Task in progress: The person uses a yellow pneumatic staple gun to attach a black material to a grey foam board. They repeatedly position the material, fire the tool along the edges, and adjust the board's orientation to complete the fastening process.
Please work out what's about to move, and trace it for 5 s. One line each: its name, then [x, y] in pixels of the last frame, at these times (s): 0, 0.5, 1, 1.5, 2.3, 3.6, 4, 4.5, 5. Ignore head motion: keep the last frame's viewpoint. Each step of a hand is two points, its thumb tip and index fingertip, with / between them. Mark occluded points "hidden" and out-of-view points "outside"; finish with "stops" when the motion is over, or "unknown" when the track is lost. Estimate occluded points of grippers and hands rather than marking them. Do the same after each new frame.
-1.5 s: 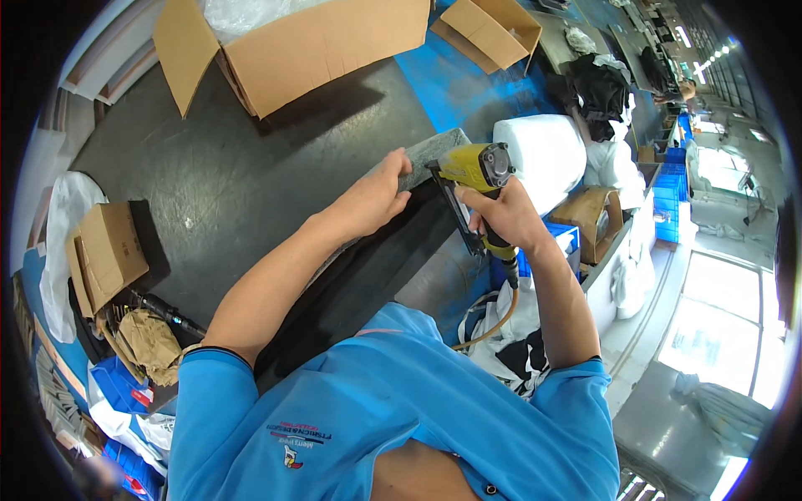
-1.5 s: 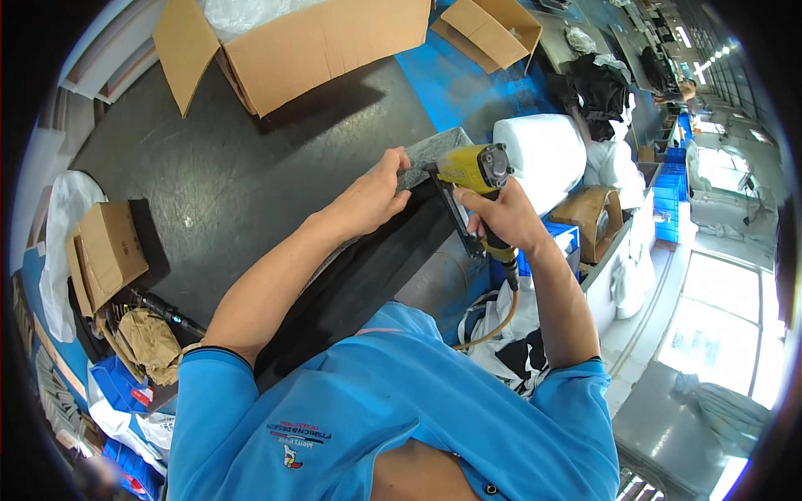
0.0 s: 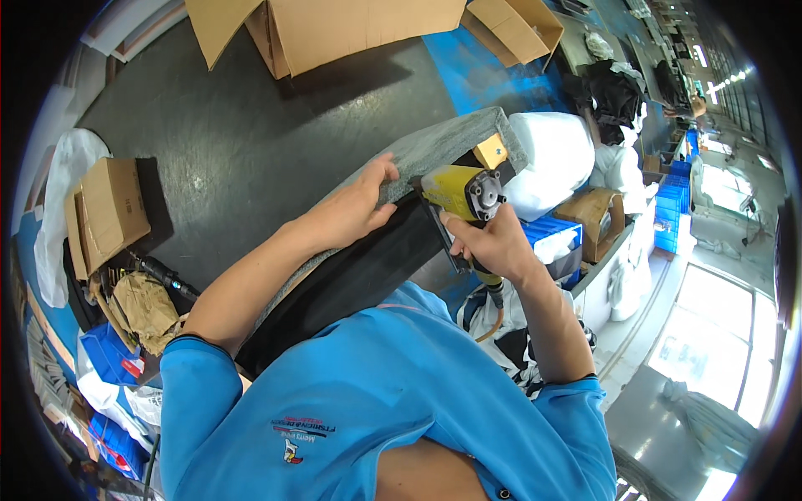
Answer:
yellow pneumatic staple gun: [461, 204] [423, 240] [434, 233] [389, 272] [385, 279] [338, 312] [346, 313] [311, 345] [304, 352]
grey fabric-covered board: [370, 238] [356, 247] [347, 255] [340, 259] [325, 285] [312, 274] [310, 296] [304, 301] [298, 300]
left hand: [389, 210]/[401, 172] [364, 223]/[380, 170] [347, 243]/[369, 209] [341, 257]/[343, 220] [304, 282]/[324, 248] [256, 272]/[271, 257] [284, 301]/[295, 259] [284, 314]/[273, 255] [255, 316]/[268, 278]
right hand: [444, 222]/[444, 217] [406, 260]/[410, 252] [410, 251]/[414, 249] [372, 294]/[378, 285] [363, 297]/[369, 293] [315, 330]/[324, 320] [322, 330]/[334, 322] [295, 361]/[303, 350] [286, 371]/[299, 365]

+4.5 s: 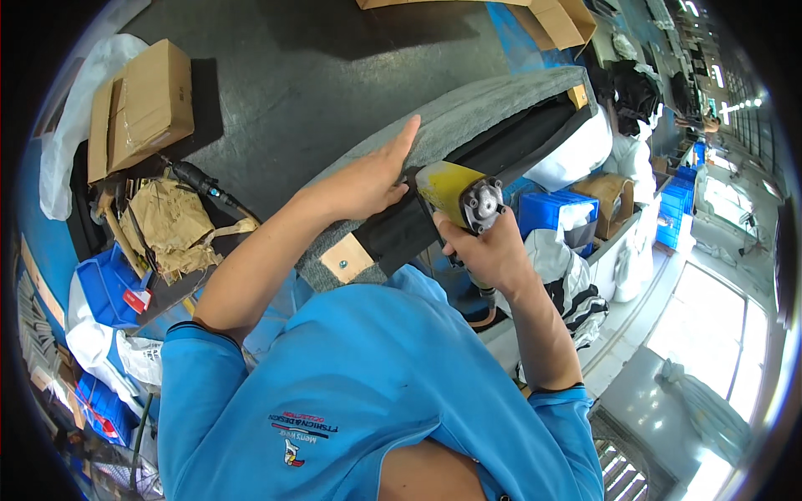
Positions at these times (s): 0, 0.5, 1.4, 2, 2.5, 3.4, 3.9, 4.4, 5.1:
yellow pneumatic staple gun: [459, 203] [449, 210] [435, 234] [437, 240] [513, 177] [505, 165] [612, 167] [607, 155] [603, 151]
grey fabric-covered board: [439, 169] [431, 168] [418, 170] [414, 173] [447, 160] [443, 169] [475, 173] [506, 134] [518, 143]
left hand: [404, 187]/[416, 117] [380, 178]/[388, 150] [350, 212]/[357, 169] [339, 244]/[346, 182] [361, 179]/[369, 158] [441, 160]/[447, 122] [438, 154]/[437, 133] [500, 124]/[503, 102] [551, 131]/[558, 122]
right hand: [437, 221]/[440, 215] [425, 232]/[430, 233] [403, 260]/[408, 250] [418, 257]/[422, 241] [485, 170]/[531, 178] [500, 189]/[510, 152] [605, 166]/[602, 172] [606, 157]/[598, 157] [597, 160]/[594, 167]

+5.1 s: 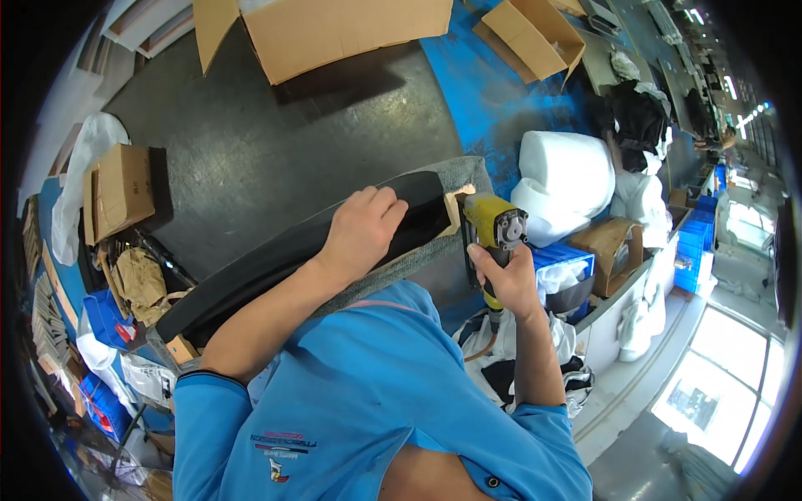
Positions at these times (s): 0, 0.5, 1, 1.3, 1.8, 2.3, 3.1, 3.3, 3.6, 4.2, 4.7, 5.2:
yellow pneumatic staple gun: [491, 230] [471, 204] [452, 220] [457, 221] [424, 233] [353, 263] [355, 273] [347, 275] [341, 269] [291, 299] [297, 300] [262, 314]
grey fabric-covered board: [326, 250] [317, 258] [312, 257] [308, 253] [309, 255] [297, 260] [273, 274] [269, 274] [269, 274] [263, 275] [240, 287] [240, 292]
left hand: [392, 220]/[401, 205] [397, 228]/[403, 202] [361, 232]/[372, 206] [305, 254]/[316, 238] [316, 269]/[325, 241] [308, 272]/[315, 253] [266, 294]/[273, 274] [266, 296]/[271, 275] [266, 296]/[271, 275] [258, 304]/[264, 285] [211, 309]/[214, 296] [213, 318]/[217, 302]
right hand: [472, 249]/[477, 256] [451, 225]/[459, 229] [430, 242]/[431, 241] [436, 238]/[434, 243] [402, 258]/[407, 262] [343, 293]/[351, 286] [341, 291]/[343, 283] [327, 295]/[335, 292] [322, 290]/[331, 291] [279, 326]/[287, 332] [279, 317]/[285, 309] [251, 339]/[262, 345]

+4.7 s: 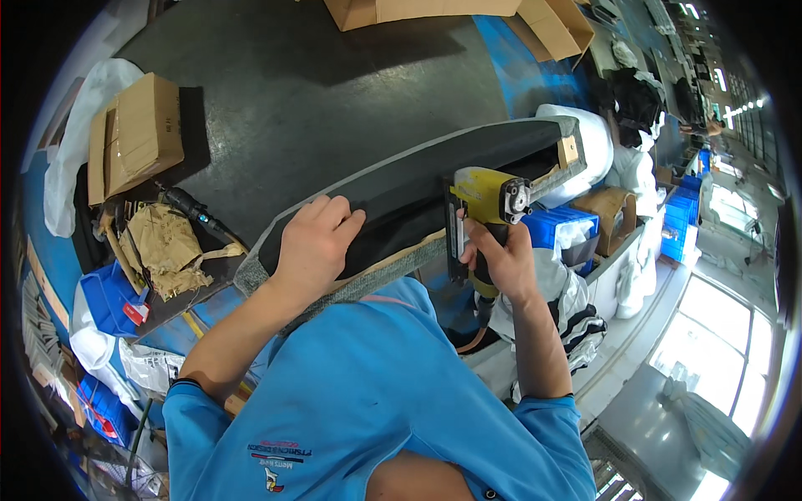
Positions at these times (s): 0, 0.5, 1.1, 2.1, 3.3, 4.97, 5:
yellow pneumatic staple gun: [486, 208] [435, 226] [422, 236] [367, 263] [460, 249] [481, 144] [481, 144]
grey fabric-covered board: [403, 200] [405, 206] [399, 211] [397, 207] [417, 215] [515, 129] [515, 129]
left hand: [347, 232]/[362, 213] [347, 244]/[363, 221] [297, 257]/[306, 237] [317, 274]/[322, 244] [337, 222]/[332, 202] [511, 156]/[511, 158] [556, 206]/[554, 205]
right hand: [466, 226]/[458, 222] [424, 256]/[428, 264] [407, 255]/[402, 250] [367, 280]/[373, 291] [443, 256]/[445, 260] [444, 198]/[442, 202] [444, 215]/[441, 220]

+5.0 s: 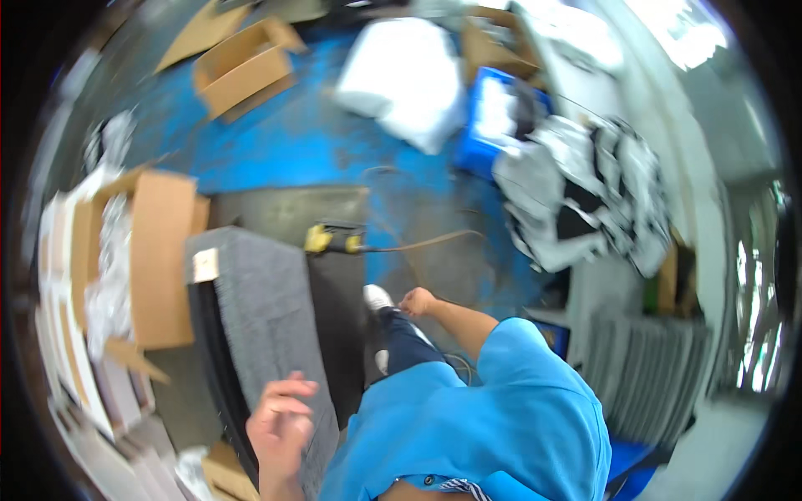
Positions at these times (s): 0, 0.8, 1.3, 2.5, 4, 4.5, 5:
yellow pneumatic staple gun: [332, 239] [332, 239] [332, 239] [332, 239] [332, 239] [344, 239] [354, 238]
long black fabric sheet: hidden outside [647, 472] outside [211, 386] [227, 406] [208, 369]
left hand: [291, 431]/[294, 425] outside outside [565, 442]/[579, 420] outside outside [292, 274]/[238, 270]
right hand: [396, 304]/[401, 305] [616, 439]/[612, 437] [612, 460]/[614, 462] [577, 440]/[578, 435] [208, 244]/[210, 236] [233, 243]/[234, 236] [238, 259]/[236, 250]

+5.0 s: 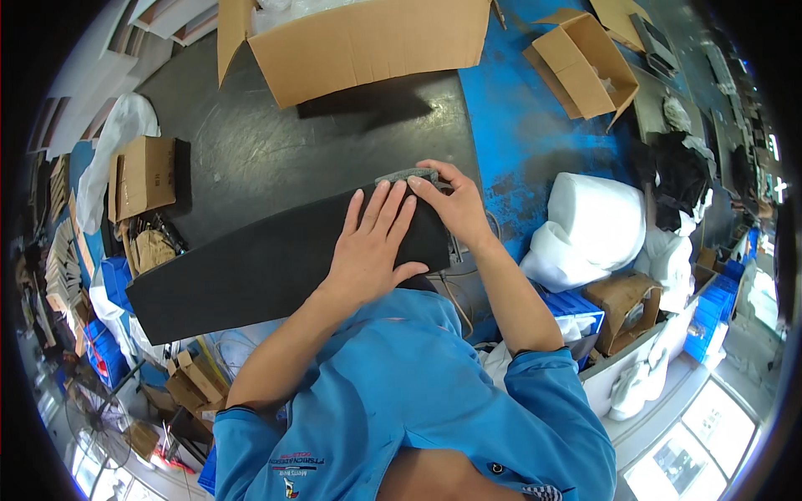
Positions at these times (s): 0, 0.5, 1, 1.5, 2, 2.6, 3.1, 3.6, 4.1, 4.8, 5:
yellow pneumatic staple gun: [435, 239] [435, 236] [477, 223] [492, 174] [481, 174] [480, 194] [510, 198] [431, 247] [304, 321] [199, 314] [177, 294]
long black fabric sheet: [294, 261] [313, 237] [300, 250] [289, 263] [288, 264] [285, 266] [284, 265] [259, 263] [218, 282] [191, 295] [183, 303]
left hand: [421, 273]/[408, 203] [423, 272]/[411, 212] [423, 266]/[424, 204] [434, 258]/[435, 199] [437, 259]/[437, 199] [434, 259]/[429, 204] [430, 241]/[429, 202] [156, 278]/[127, 283] [153, 283]/[153, 280] stops
right hand: [414, 184]/[418, 167] [418, 240]/[437, 232] [464, 223]/[470, 227] [496, 204]/[467, 162] [492, 196]/[469, 164] [445, 204]/[448, 208] [481, 200]/[481, 198] [407, 258]/[410, 236] [269, 338]/[280, 316] [165, 331]/[176, 320] [147, 306]/[162, 298]

